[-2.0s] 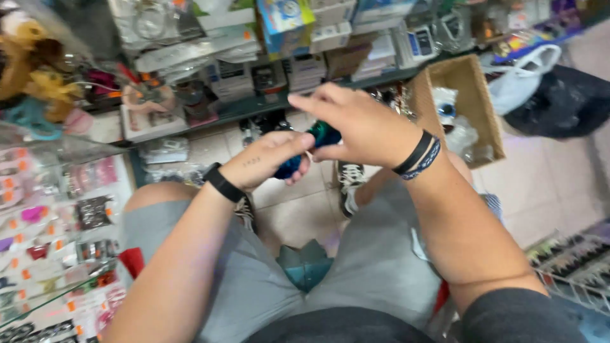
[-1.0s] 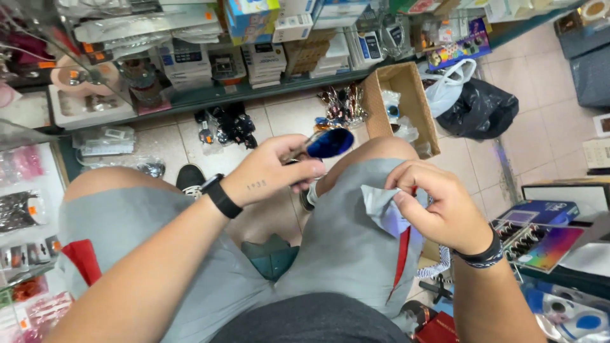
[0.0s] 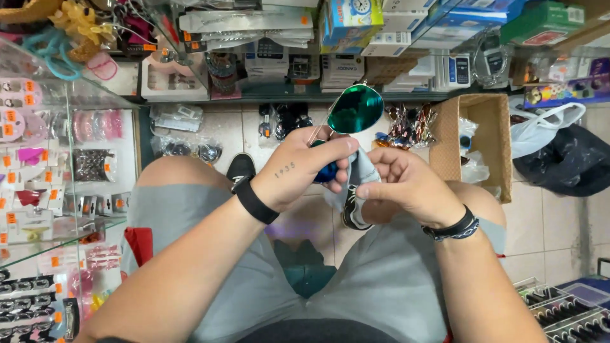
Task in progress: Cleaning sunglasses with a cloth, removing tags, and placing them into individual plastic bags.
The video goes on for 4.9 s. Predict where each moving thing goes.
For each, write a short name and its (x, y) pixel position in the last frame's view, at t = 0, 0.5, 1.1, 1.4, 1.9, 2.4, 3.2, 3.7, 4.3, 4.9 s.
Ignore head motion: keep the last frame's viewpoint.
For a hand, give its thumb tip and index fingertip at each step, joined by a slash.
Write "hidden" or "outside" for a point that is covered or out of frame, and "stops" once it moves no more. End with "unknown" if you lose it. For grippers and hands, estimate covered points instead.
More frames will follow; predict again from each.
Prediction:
blue-green mirrored sunglasses: (341, 133) (345, 135) (339, 131) (342, 136) (359, 155) (362, 158) (362, 170) (361, 168) (354, 151) (359, 162)
light blue cleaning cloth: (356, 176) (382, 156) (378, 181) (389, 157) (421, 175) (412, 177) (392, 178) (390, 173) (396, 174) (403, 165)
left hand: (355, 145)/(351, 152) (354, 143)/(355, 152) (351, 140)/(349, 147) (354, 143)/(353, 153) (369, 156)/(362, 174) (355, 130)/(369, 174) (354, 154)/(371, 168) (350, 160)/(373, 157) (345, 142)/(372, 102) (351, 151)/(383, 122)
right hand: (356, 193)/(352, 164) (414, 136)/(390, 138) (374, 179)/(374, 176) (392, 177)/(390, 167) (444, 178)/(421, 178) (406, 162)/(400, 151) (391, 169)/(391, 165) (386, 169)/(386, 163) (401, 174)/(386, 148) (409, 158)/(398, 153)

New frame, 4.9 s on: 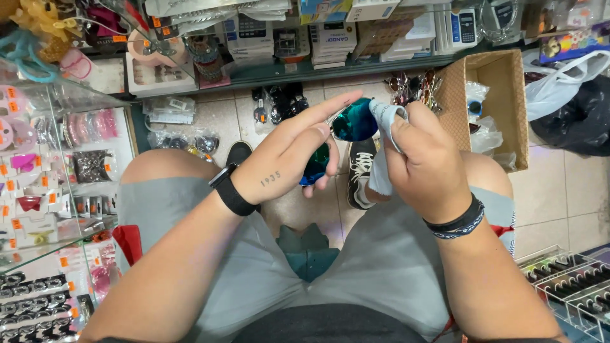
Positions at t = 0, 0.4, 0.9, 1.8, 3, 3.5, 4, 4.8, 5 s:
blue-green mirrored sunglasses: (335, 139) (331, 133) (333, 140) (339, 128) (344, 127) (340, 129) (339, 129) (336, 122) (332, 119)
light blue cleaning cloth: (385, 138) (377, 147) (359, 136) (346, 153) (357, 151) (347, 156) (345, 156) (347, 153) (345, 148)
left hand: (324, 127)/(360, 91) (319, 120)/(352, 83) (323, 127)/(356, 96) (328, 115)/(346, 136) (333, 118)/(353, 122) (334, 119)/(345, 136) (332, 118)/(347, 138) (324, 113)/(347, 128) (321, 112)/(349, 124)
right hand: (394, 129)/(381, 125) (390, 147)/(366, 127) (385, 159)/(360, 139) (364, 163)/(350, 151) (377, 160)/(357, 148) (361, 169)/(350, 157) (358, 174)/(345, 158) (366, 160)/(349, 154) (359, 157)/(348, 150)

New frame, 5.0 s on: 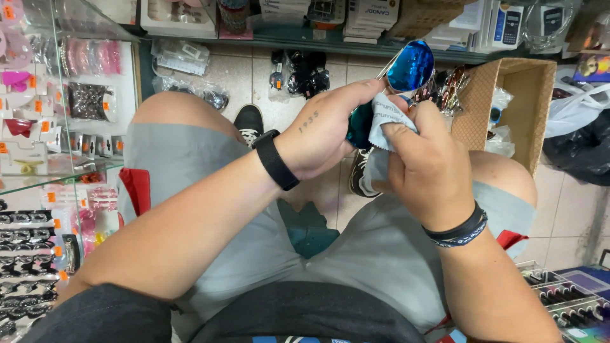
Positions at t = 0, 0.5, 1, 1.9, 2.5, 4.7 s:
blue-green mirrored sunglasses: (387, 92) (387, 88) (395, 94) (379, 64) (399, 87) hidden
light blue cleaning cloth: (387, 129) (367, 151) (395, 128) (371, 150) (475, 325) hidden
left hand: (377, 82)/(404, 101) (376, 80)/(398, 104) (383, 83)/(402, 96) (360, 64)/(381, 71) (377, 73)/(401, 47) unknown
right hand: (401, 140)/(389, 131) (382, 168)/(380, 162) (418, 147)/(397, 128) (394, 164)/(376, 153) (458, 326)/(474, 321) unknown

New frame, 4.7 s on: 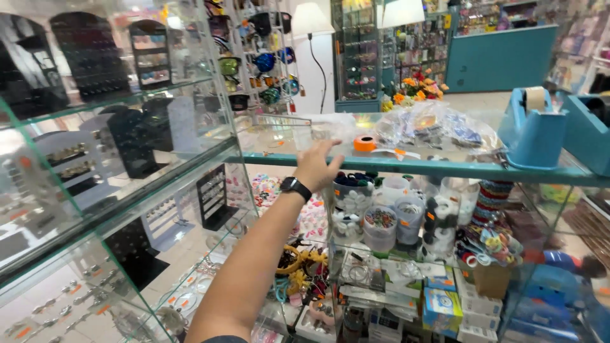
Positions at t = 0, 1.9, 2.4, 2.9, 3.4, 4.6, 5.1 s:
small clear plastic bag: hidden hidden (272, 116) (294, 125) (396, 296) (392, 336) (415, 336)
left hand: (343, 156)/(342, 142) (279, 145)/(267, 134) (263, 118)/(264, 116) (283, 109)/(288, 113) (402, 292)/(384, 297) outside/(420, 332) outside

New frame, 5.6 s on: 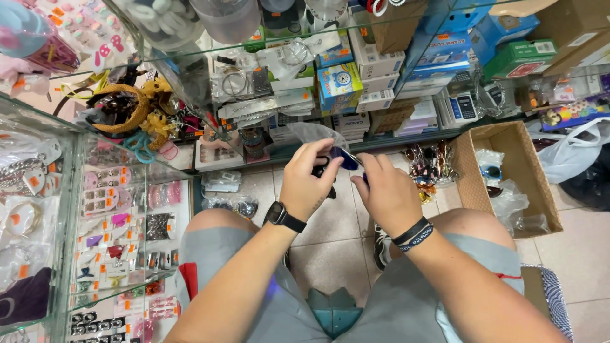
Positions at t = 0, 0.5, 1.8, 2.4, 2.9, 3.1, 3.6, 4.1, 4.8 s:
blue-green mirrored sunglasses: (355, 165) (351, 172) (361, 180) (345, 186) (340, 188) (345, 180) (343, 187) (352, 186) (346, 179)
small clear plastic bag: (316, 136) (324, 138) (359, 183) (344, 184) (344, 178) (347, 174) (351, 171) (357, 173) (353, 168)
left hand: (341, 158)/(332, 141) (336, 154)/(331, 148) (356, 174)/(358, 177) (342, 162)/(345, 163) (342, 161)/(345, 162) (336, 153)/(336, 152) (357, 194)/(356, 171) (359, 182)/(360, 175) (341, 160)/(346, 159)
right hand: (353, 179)/(359, 158) (350, 183)/(352, 161) (363, 170)/(371, 158) (347, 194)/(345, 155) (358, 179)/(356, 174) (367, 172)/(370, 168) (383, 149)/(397, 132) (373, 157)/(375, 151) (376, 150)/(376, 139)

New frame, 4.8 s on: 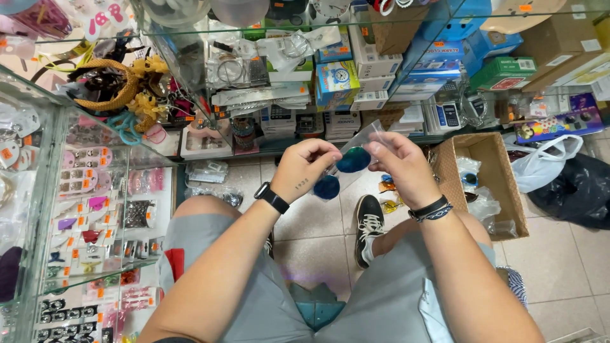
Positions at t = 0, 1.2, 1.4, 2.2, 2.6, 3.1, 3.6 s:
blue-green mirrored sunglasses: (340, 172) (341, 181) (338, 179) (345, 165) (343, 171) (366, 158) (553, 75)
small clear plastic bag: (348, 162) (342, 174) (342, 173) (347, 152) (340, 161) (366, 147) (565, 40)
left hand: (337, 154)/(341, 153) (343, 164)/(339, 162) (339, 157)/(336, 159) (331, 145)/(332, 139) (318, 91)/(322, 90) (319, 209)/(311, 204) (329, 218)/(336, 215)
right hand: (372, 146)/(371, 136) (358, 163)/(364, 173) (365, 154)/(359, 155) (326, 174)/(326, 165) (330, 179)/(332, 174) (351, 157)/(358, 157) (525, 72)/(480, 77)

